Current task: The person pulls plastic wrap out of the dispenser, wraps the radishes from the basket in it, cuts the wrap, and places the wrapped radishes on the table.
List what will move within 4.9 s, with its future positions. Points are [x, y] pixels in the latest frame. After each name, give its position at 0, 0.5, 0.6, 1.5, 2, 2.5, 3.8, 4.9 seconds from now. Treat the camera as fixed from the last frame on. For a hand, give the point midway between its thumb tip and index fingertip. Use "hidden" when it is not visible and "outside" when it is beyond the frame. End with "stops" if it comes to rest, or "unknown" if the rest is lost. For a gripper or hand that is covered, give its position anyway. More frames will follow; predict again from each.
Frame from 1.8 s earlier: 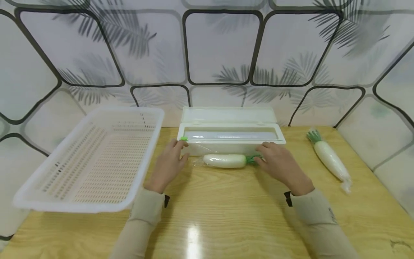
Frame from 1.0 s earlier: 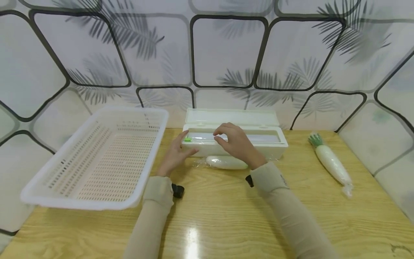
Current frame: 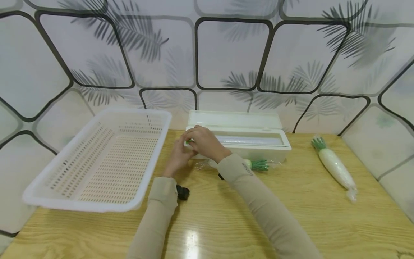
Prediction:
green slide cutter: hidden hidden hidden [204, 141] [234, 142] [268, 144] hidden hidden
clear plastic wrap sheet: [229, 155] [229, 155] [229, 155] [229, 155] [229, 155] [229, 155] [241, 152] [241, 153]
right hand: [187, 141] [185, 141] [186, 141] [206, 144] [236, 146] [268, 147] [281, 147] [280, 146]

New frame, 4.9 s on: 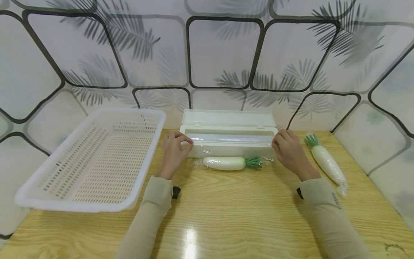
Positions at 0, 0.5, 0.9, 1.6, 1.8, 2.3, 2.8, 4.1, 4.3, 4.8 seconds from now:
clear plastic wrap sheet: [230, 152] [231, 153] [231, 154] [231, 156] [231, 157] [231, 161] stops
left hand: [193, 145] [193, 146] [193, 146] [192, 148] [192, 149] [192, 156] [192, 165] [201, 160] stops
right hand: [273, 144] [274, 147] [271, 147] [273, 150] [274, 152] [275, 158] [275, 166] [265, 162] [263, 163] [261, 163]

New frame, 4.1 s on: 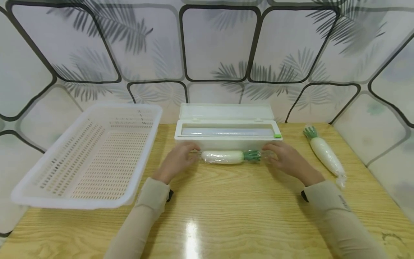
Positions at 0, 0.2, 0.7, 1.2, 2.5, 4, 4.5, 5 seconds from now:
left hand: [199, 155] [200, 155] [201, 156] [200, 157] [201, 161] [200, 169] [200, 169] [199, 165]

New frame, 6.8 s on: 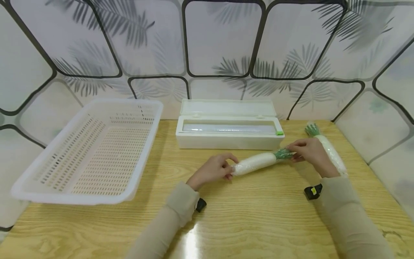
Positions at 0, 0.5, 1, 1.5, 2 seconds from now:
white radish with green top: [259, 161] [277, 160] [293, 157] [301, 153] [304, 153]
clear plastic wrap sheet: [259, 161] [277, 160] [293, 157] [301, 153] [304, 153]
left hand: [237, 167] [261, 173] [287, 175] [302, 173] [307, 174]
right hand: [286, 147] [296, 138] [300, 130] stops

